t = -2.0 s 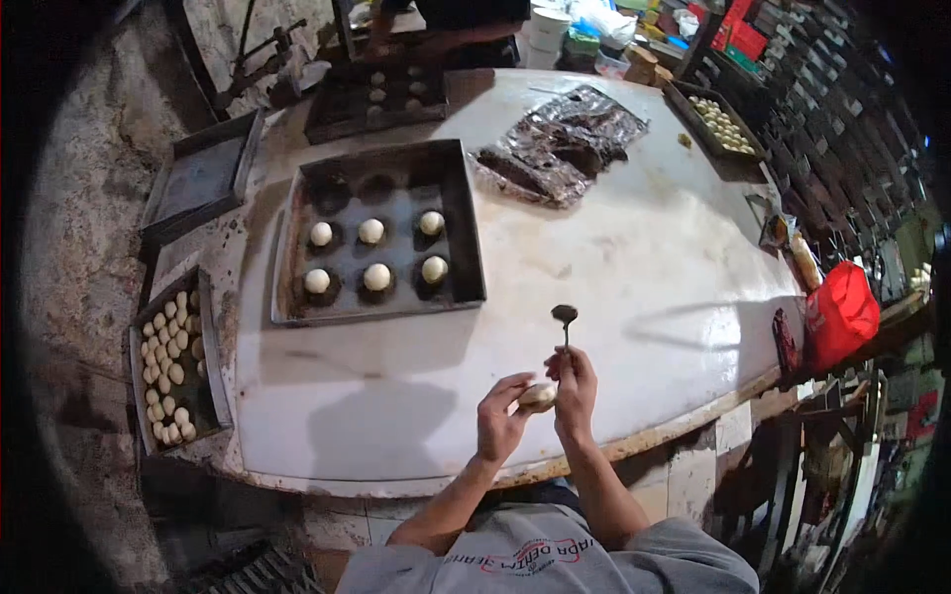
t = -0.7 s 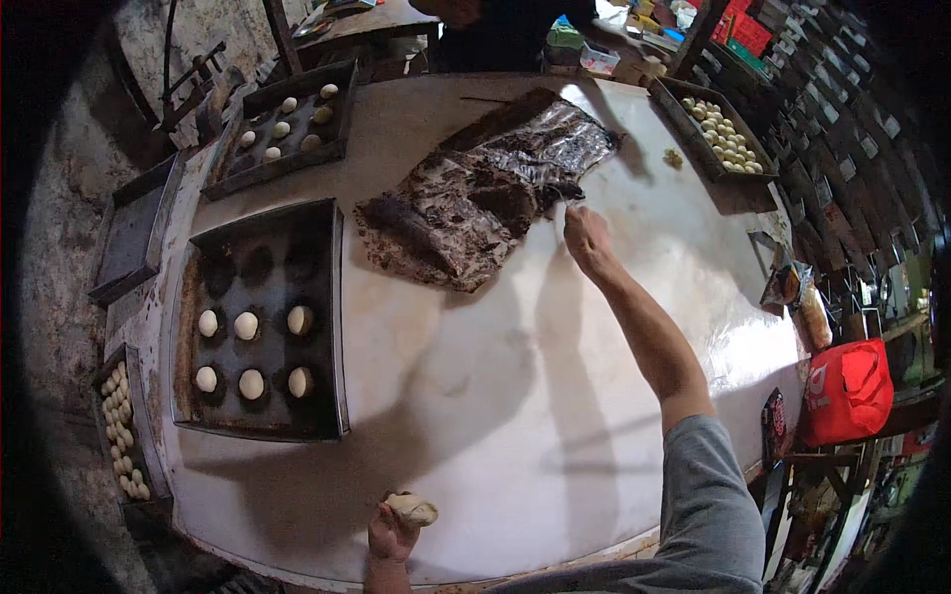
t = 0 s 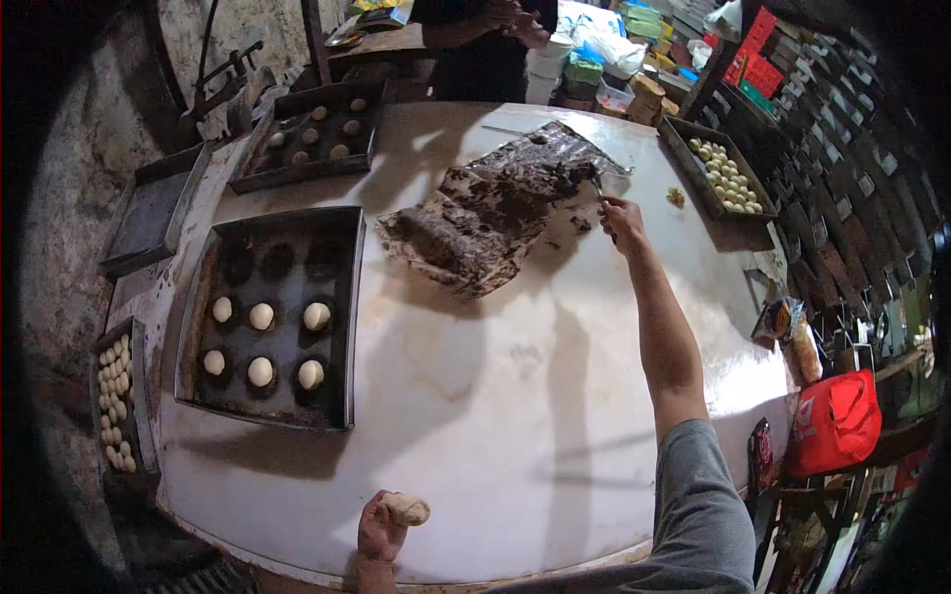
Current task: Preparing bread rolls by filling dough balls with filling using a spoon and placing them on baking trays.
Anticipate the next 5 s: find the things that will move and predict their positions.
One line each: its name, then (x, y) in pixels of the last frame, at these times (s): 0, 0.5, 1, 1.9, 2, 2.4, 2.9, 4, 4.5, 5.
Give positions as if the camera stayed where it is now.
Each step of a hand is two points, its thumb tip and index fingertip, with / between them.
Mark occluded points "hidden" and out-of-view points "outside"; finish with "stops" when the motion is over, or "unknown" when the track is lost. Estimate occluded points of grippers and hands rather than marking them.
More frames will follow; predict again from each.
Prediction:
metal spoon: (600, 196) (619, 174) (647, 152) (532, 346) (572, 341) (550, 300) (498, 271) (509, 191) (479, 227) (454, 257)
pale dough ball: (406, 509) (400, 513) (403, 515) (466, 369) (459, 407) (437, 427) (406, 500) (387, 503) (377, 508) (385, 516)
plastic sheet with chocolate filling: (498, 205) (494, 211) (502, 216) (502, 216) (502, 216) (502, 216) (502, 216) (482, 223) (455, 246) (457, 243)
left hand: (371, 506)/(390, 498) (369, 506)/(384, 500) (376, 509)/(388, 505) (438, 374)/(457, 363) (439, 400)/(460, 389) (411, 416)/(432, 412) (383, 494)/(401, 485) (351, 504)/(375, 493) (347, 511)/(369, 498) (351, 523)/(372, 507)
right hand: (602, 205)/(596, 201) (620, 182)/(615, 179) (649, 166)/(644, 161) (569, 381)/(554, 371) (593, 385)/(579, 371) (553, 330)/(552, 317) (514, 289)/(505, 286) (515, 210)/(516, 203) (495, 233)/(486, 232) (485, 271)/(477, 266)

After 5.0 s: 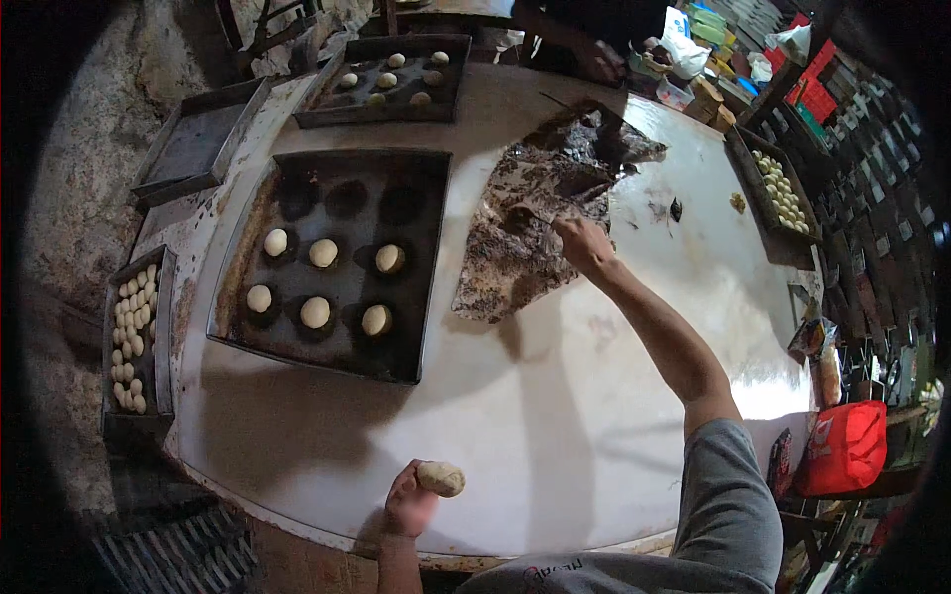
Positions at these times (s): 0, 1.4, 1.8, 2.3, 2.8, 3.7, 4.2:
metal spoon: (541, 220) (457, 425) (418, 405) (395, 441) stops
pale dough ball: (440, 478) (367, 467) (344, 481) (374, 499) (412, 516) (543, 488) hidden
left hand: (404, 484)/(425, 467) (324, 453)/(355, 454) (318, 512)/(328, 481) (365, 520)/(365, 493) (407, 528)/(405, 503) (384, 528)/(376, 488) (177, 413)/(169, 406)
right hand: (572, 239)/(563, 232) (480, 439)/(468, 433) (425, 426)/(430, 413) (385, 537)/(394, 525) (424, 552)/(424, 544) (534, 483)/(553, 474) (552, 466)/(563, 458)

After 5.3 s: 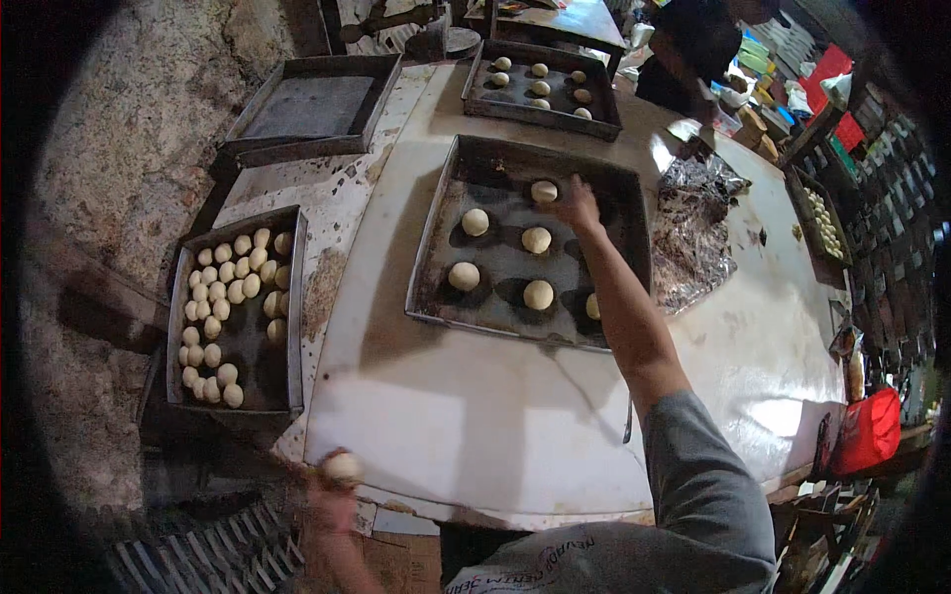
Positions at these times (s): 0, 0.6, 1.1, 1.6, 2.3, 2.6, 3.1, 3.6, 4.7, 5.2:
metal spoon: (629, 416) (641, 370) (716, 394) (762, 226) (753, 235) (748, 327) (683, 363) (652, 377) stops
pale dough ball: (340, 469) (514, 480) (673, 467) (611, 449) (636, 416) (703, 348) (628, 408) (633, 438) (639, 526) (587, 520)
left hand: (321, 468)/(333, 450) (521, 489)/(521, 472) (686, 471)/(688, 466) (625, 433)/(628, 427) (651, 406)/(652, 398) (698, 348)/(701, 343) (616, 396)/(631, 394) (626, 450)/(631, 431) (633, 543)/(650, 535) (578, 520)/(586, 507)
right hand: (564, 183)/(580, 169) (636, 394)/(641, 383) (702, 416)/(697, 403) (761, 237)/(759, 237) (759, 250)/(753, 246) (762, 340)/(758, 338) (690, 377)/(690, 375) (667, 452)/(658, 434) (647, 542)/(653, 536) (585, 534)/(601, 524)

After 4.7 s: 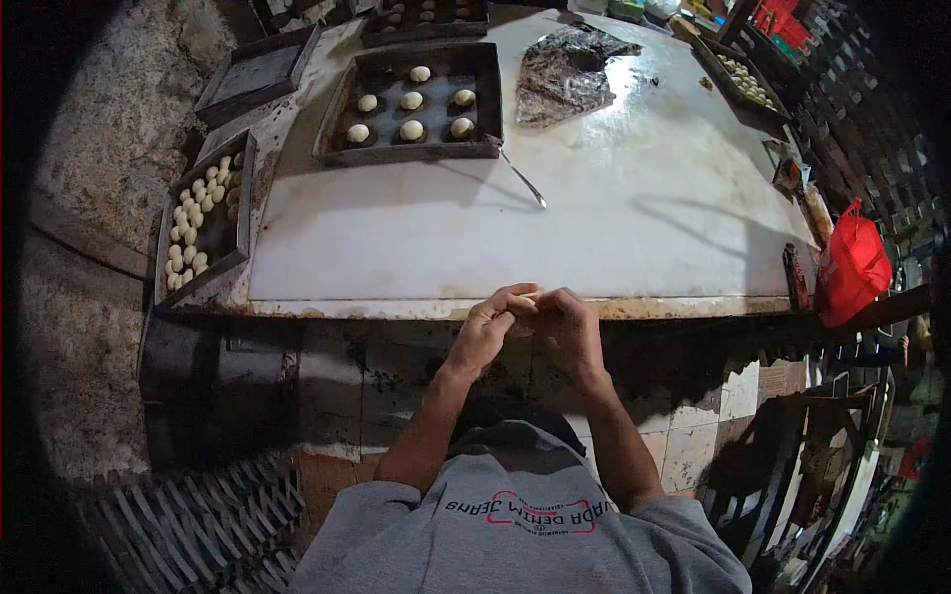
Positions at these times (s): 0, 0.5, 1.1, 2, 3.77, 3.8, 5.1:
metal spoon: (519, 174) (519, 174) (519, 174) (519, 174) (525, 186) (542, 185) (645, 90)
pale dough ball: (528, 301) (463, 290) (442, 267) (460, 242) (457, 73) stops
pale dough ball: (233, 214) (233, 214) (233, 214) (242, 219) (486, 238) (503, 239) (533, 193)
left hand: (516, 313)/(533, 300) (440, 278)/(450, 269) (426, 275)/(415, 255) (250, 223)/(244, 213) (478, 247)/(487, 233) (493, 249)/(502, 237) (495, 198)/(515, 209)
right hand: (539, 317)/(541, 306) (450, 293)/(457, 272) (447, 258)/(452, 253) (446, 250)/(452, 236) (521, 212)/(518, 202) (532, 210)/(529, 201) (658, 96)/(656, 97)

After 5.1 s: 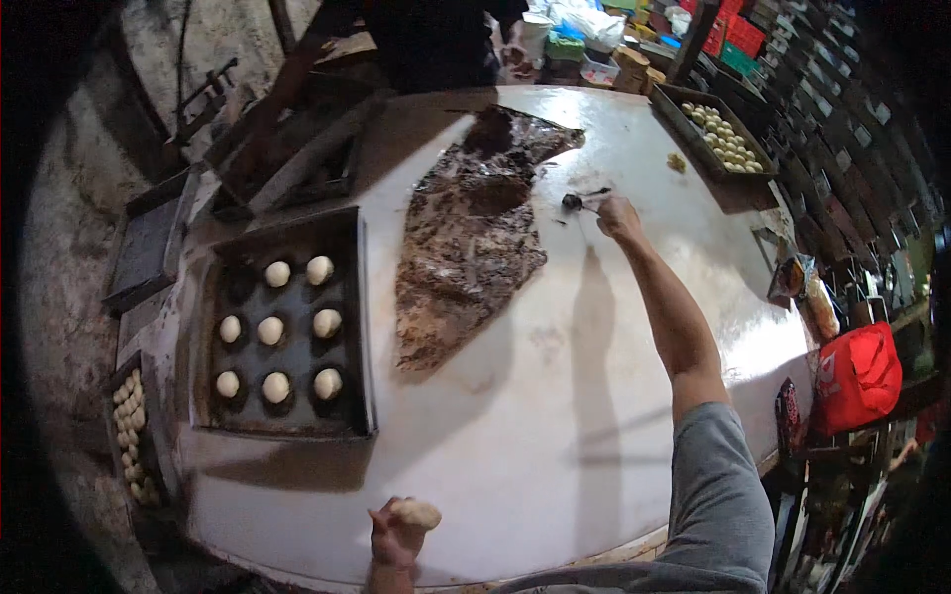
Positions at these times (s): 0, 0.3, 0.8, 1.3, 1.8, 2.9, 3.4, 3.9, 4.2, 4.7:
metal spoon: (588, 209) (506, 294) (398, 480) (363, 478) (370, 486) (370, 486) (370, 486) (370, 486) (370, 486) (384, 476)
pale dough ball: (415, 514) (425, 442) (357, 495) (338, 520) (393, 552) (338, 520) (386, 477) (367, 501) (337, 524) (268, 254)
pale dough ball: hidden hidden hidden hidden hidden hidden hidden (149, 486) (144, 498) (206, 553)
left hand: (374, 513)/(403, 510) (410, 454)/(418, 435) (309, 488)/(332, 487) (312, 548)/(320, 525) (378, 576)/(381, 561) (314, 553)/(302, 536) (163, 485)/(160, 481) (151, 483)/(148, 480) (140, 509)/(139, 499) (190, 549)/(201, 539)
right hand: (607, 215)/(604, 214) (548, 321)/(534, 312) (434, 475)/(416, 475) (380, 500)/(384, 487) (389, 592)/(393, 579) (326, 539)/(332, 520) (350, 494)/(354, 487) (329, 526)/(327, 514) (292, 540)/(295, 519) (234, 254)/(239, 235)

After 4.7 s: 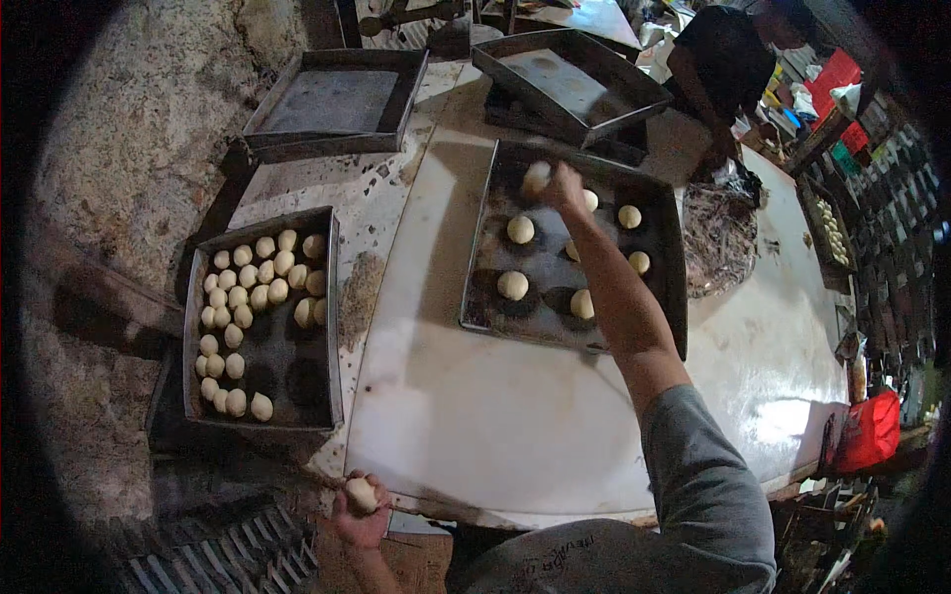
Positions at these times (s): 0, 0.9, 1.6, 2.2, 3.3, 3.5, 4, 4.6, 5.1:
metal spoon: (684, 389) (717, 370) (622, 481) (650, 455) outside outside outside (731, 538) (729, 272)
pale dough ball: (536, 178) (479, 206) stops
pale dough ball: (360, 495) hidden (462, 513) (469, 566) outside outside outside (663, 556) (645, 487)
dark square baking tray: (572, 251) (562, 262) (532, 298) stops
left hand: (329, 490)/(353, 475) (506, 340)/(497, 341) (470, 513)/(474, 493) (475, 567)/(486, 556) outside outside outside (664, 545)/(670, 554) (636, 485)/(642, 474)
right hand: (553, 165)/(566, 152) (700, 388)/(690, 385) (603, 499)/(605, 482) (646, 471)/(649, 457) outside outside outside (717, 545)/(716, 540) (733, 286)/(728, 284)

